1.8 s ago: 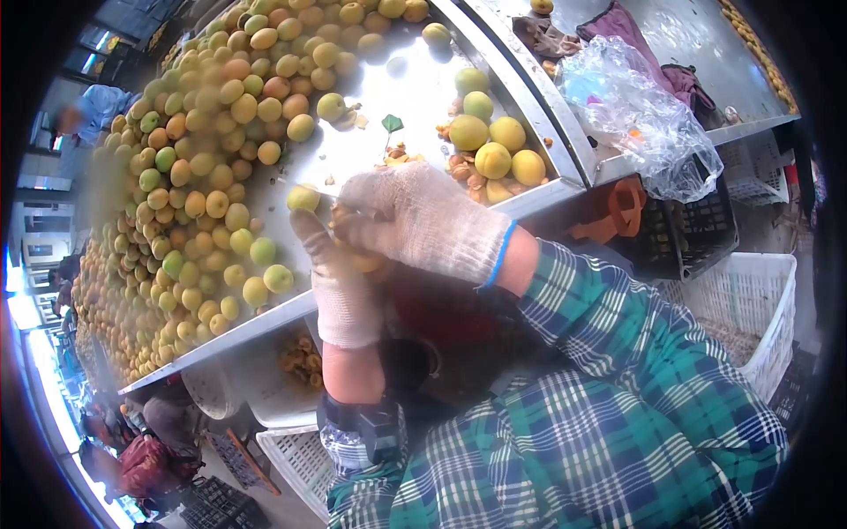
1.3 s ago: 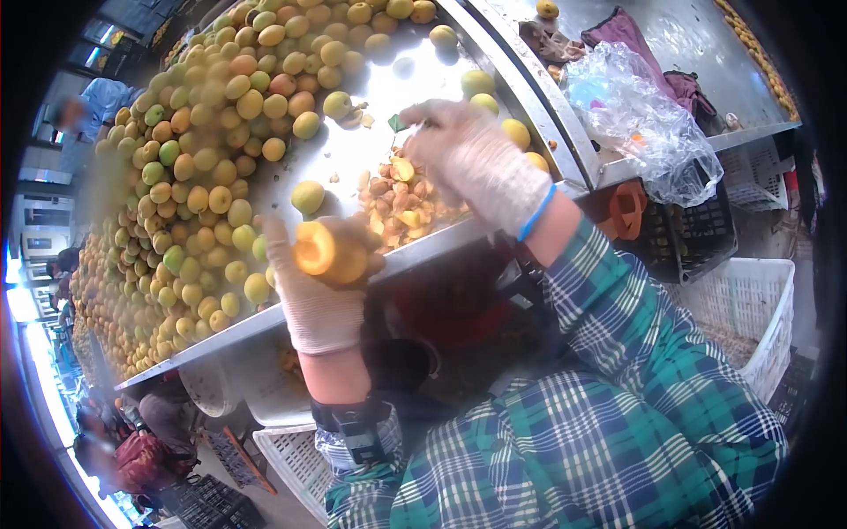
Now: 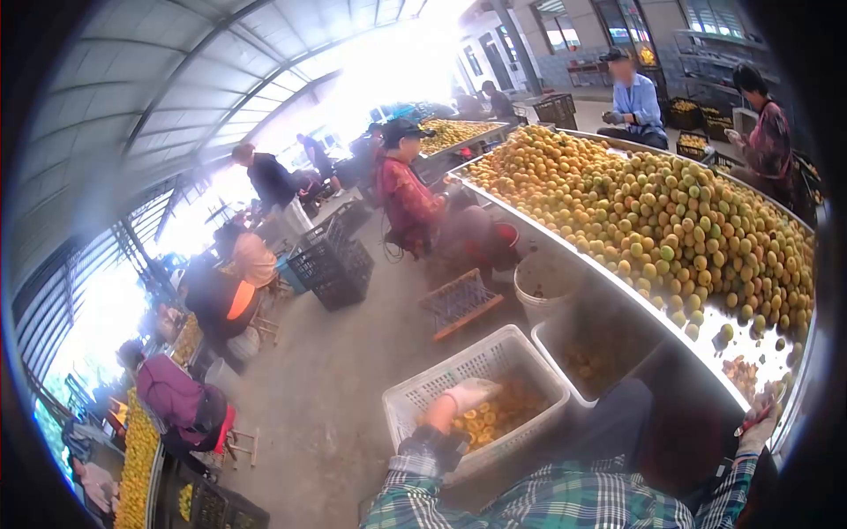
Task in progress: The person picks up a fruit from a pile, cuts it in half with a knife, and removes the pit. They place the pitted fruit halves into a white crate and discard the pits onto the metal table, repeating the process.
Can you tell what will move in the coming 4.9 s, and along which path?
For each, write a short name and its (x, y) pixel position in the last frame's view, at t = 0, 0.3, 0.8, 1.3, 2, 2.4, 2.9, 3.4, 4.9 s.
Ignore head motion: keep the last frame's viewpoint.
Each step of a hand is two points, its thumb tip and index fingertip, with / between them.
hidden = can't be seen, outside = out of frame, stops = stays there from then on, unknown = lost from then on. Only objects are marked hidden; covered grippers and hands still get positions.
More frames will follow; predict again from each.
curved knife with red handle: (760, 413) (756, 420) hidden hidden hidden hidden hidden hidden (768, 346)
left hand: (496, 389)/(497, 389) (492, 398)/(487, 403) (502, 401)/(499, 400) (511, 395)/(509, 391) (556, 394)/(557, 390) (595, 376)/(598, 369) (644, 388)/(648, 381) (653, 377)/(653, 372) (748, 330)/(749, 343)

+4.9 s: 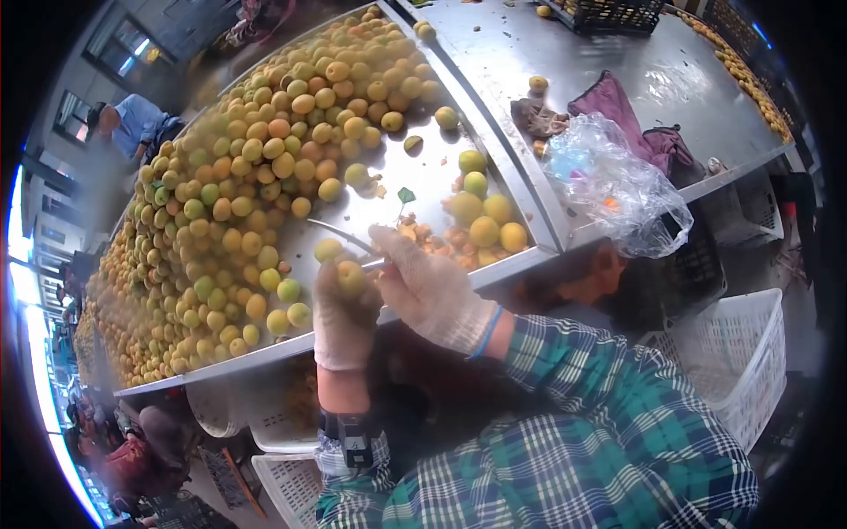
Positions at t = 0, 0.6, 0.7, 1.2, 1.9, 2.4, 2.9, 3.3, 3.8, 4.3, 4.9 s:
curved knife with red handle: (368, 247) (349, 274) (350, 276) (352, 297) (352, 290) (345, 275) (344, 284) (352, 288) (354, 290) (349, 284) (360, 291)
yellow apricot: (348, 276) (347, 282) (346, 285) (324, 296) (322, 288) (322, 280) (320, 279) (326, 280) (344, 286) (356, 290) (368, 292)
left hand: (321, 264)/(346, 258) (320, 273)/(347, 265) (318, 278)/(344, 271) (291, 277)/(331, 278) (276, 281)/(322, 267) (284, 278)/(325, 259) (298, 280)/(325, 259) (303, 280)/(340, 267) (320, 277)/(338, 264) (375, 280)/(368, 279) (384, 289)/(370, 273)
right hand: (384, 279)/(381, 230) (373, 289)/(364, 247) (370, 295)/(367, 262) (351, 325)/(357, 317) (363, 312)/(381, 292) (351, 300)/(372, 285) (349, 302)/(369, 289) (356, 304)/(374, 288) (365, 307)/(381, 287) (382, 303)/(380, 279) (374, 306)/(373, 295)

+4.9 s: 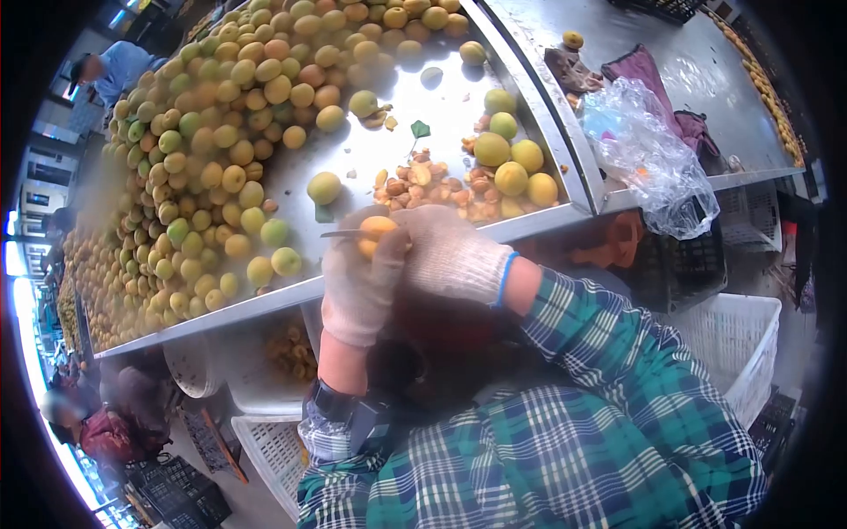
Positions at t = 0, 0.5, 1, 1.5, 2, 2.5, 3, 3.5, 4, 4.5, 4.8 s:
curved knife with red handle: (365, 234) (407, 213) (382, 241) (534, 125) (503, 157) (500, 133) (505, 130) (385, 257) (473, 138) (485, 129) (465, 155)
yellow apricot: (377, 235) (378, 228) (356, 211) (405, 246) (429, 273) (430, 275) (397, 242) (370, 247) (301, 309) (250, 359) (227, 383)
yellow apricot half: hidden (388, 209) (401, 188) (401, 188) (401, 188) (401, 188) (401, 188) (401, 188) (402, 185) (341, 181) (215, 359)
left hand: (400, 232)/(380, 212) (362, 225)/(381, 204) (384, 221)/(374, 190) (345, 203)/(421, 228) (422, 239)/(406, 216) (398, 213)/(433, 217) (366, 196)/(402, 213) (336, 193)/(381, 193) (390, 201)/(381, 177) (339, 196)/(336, 187) (212, 365)/(215, 351)
right hand: (383, 254)/(380, 239) (403, 266)/(414, 262) (388, 240)/(386, 228) (491, 100)/(487, 106) (430, 158)/(433, 145) (463, 115)/(463, 126) (458, 112)/(448, 117) (386, 248)/(387, 231) (459, 153)/(463, 150) (461, 143)/(461, 136) (445, 149)/(435, 135)

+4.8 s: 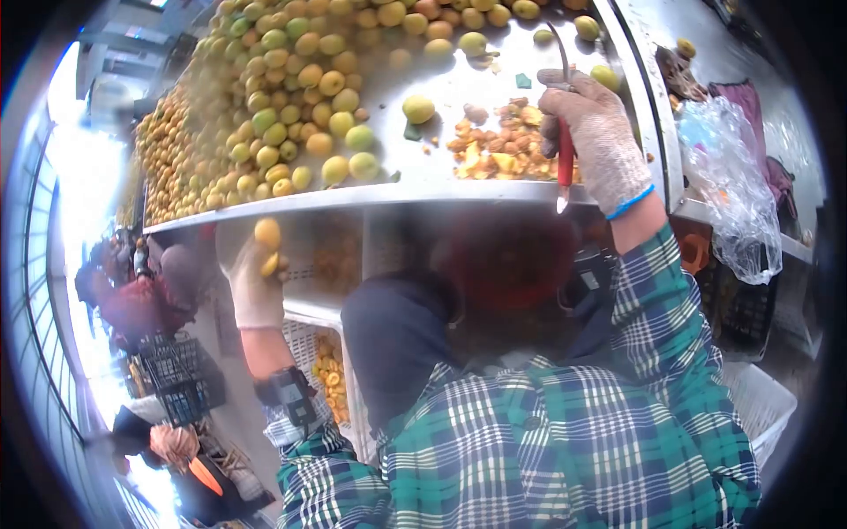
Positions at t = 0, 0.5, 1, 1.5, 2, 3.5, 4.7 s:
curved knife with red handle: (564, 106) (521, 138) (566, 92) (530, 80) (493, 124) (505, 163) (480, 182)
yellow-green apricot: hidden hidden (266, 199) (289, 171) (445, 139) (478, 142) (484, 169)
left hand: (262, 240)/(269, 230) (293, 351)/(287, 344) (236, 252)/(237, 242) (298, 178)/(286, 170) (431, 141)/(437, 111) (440, 111)/(489, 115) (490, 159)/(494, 124)
right hand: (547, 94)/(539, 82) (494, 119)/(492, 103) (569, 60)/(547, 58) (514, 85)/(507, 77) (490, 149)/(492, 113) (501, 185)/(523, 141) (485, 214)/(515, 156)

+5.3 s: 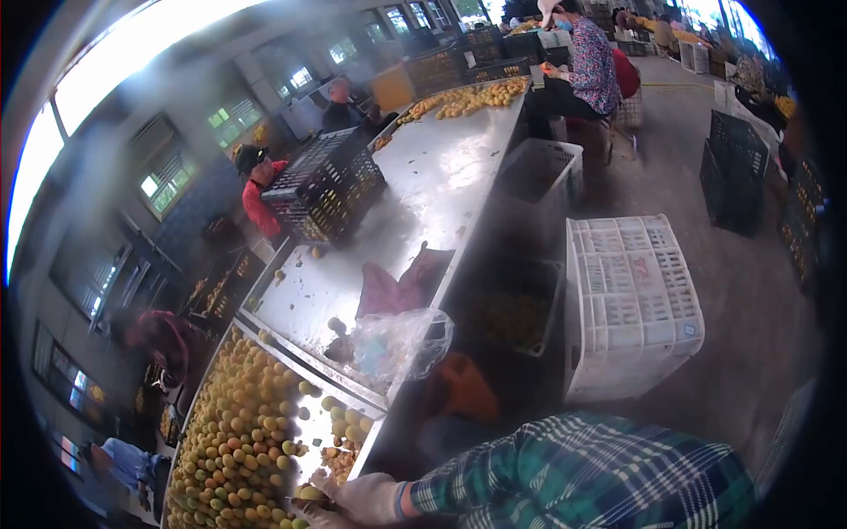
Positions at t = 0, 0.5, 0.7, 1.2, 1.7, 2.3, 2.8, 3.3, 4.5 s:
curved knife with red handle: (315, 500) (338, 516) (345, 507) hidden hidden (341, 479) (392, 370) (358, 465) (310, 466)
yellow-green apricot: (308, 496) (309, 506) (328, 504) (347, 511) (339, 511) (344, 509) (347, 507) (368, 501) (370, 521)
left hand: (313, 492)/(301, 481) (324, 500)/(306, 490) (337, 499)/(322, 489) (354, 508)/(346, 504) (344, 516)/(343, 506) (362, 514)/(359, 503) (357, 501)/(336, 486) (338, 494)/(360, 476) (334, 520)/(373, 511)
right hand: (342, 505)/(320, 475) (355, 517)/(320, 482) (363, 511)/(337, 481) (358, 525)/(345, 514) (363, 520)/(354, 514) (342, 503)/(346, 504) (380, 329)/(376, 345) (356, 487)/(358, 491) (297, 493)/(293, 488)

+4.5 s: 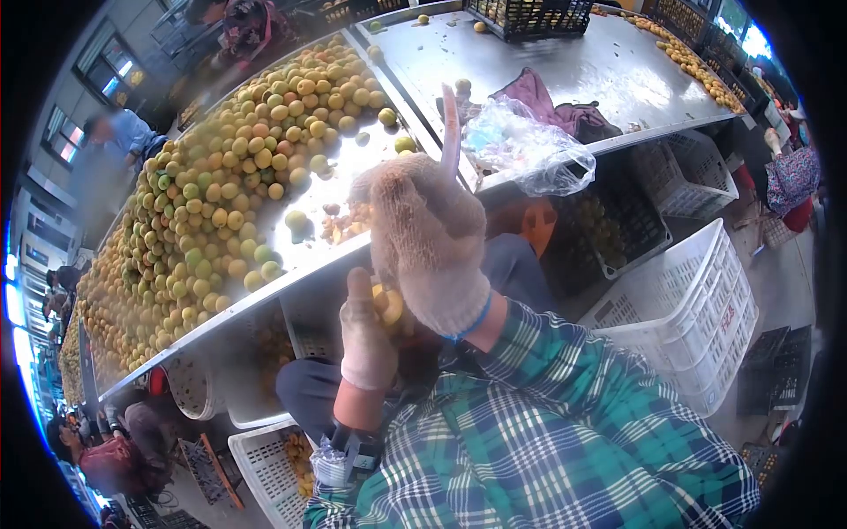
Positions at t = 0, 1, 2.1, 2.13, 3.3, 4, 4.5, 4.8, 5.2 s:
curved knife with red handle: (446, 165) (432, 210) (391, 218) (397, 229) (392, 217) (340, 235) (341, 281) (350, 276) (344, 287)
yellow-green apricot: (388, 304) (390, 304) (245, 338) (243, 343) hidden hidden hidden hidden hidden
yellow-orange apricot: hidden hidden hidden hidden (231, 267) (325, 268) (331, 287) (334, 289) (307, 279)
left hand: (344, 275)/(398, 293) (342, 258)/(398, 287) (214, 325)/(234, 325) (213, 330)/(230, 330) (238, 263)/(232, 269) (292, 250)/(321, 244) (301, 263)/(330, 270) (314, 260)/(334, 274) (275, 259)/(301, 256)
right hand: (378, 194)/(368, 184) (445, 147)/(420, 168) (369, 193)/(375, 186) (374, 189)/(374, 184) (383, 210)/(379, 215) (355, 260)/(352, 205) (354, 297)/(352, 242) (349, 301)/(342, 268) (339, 306)/(354, 248)

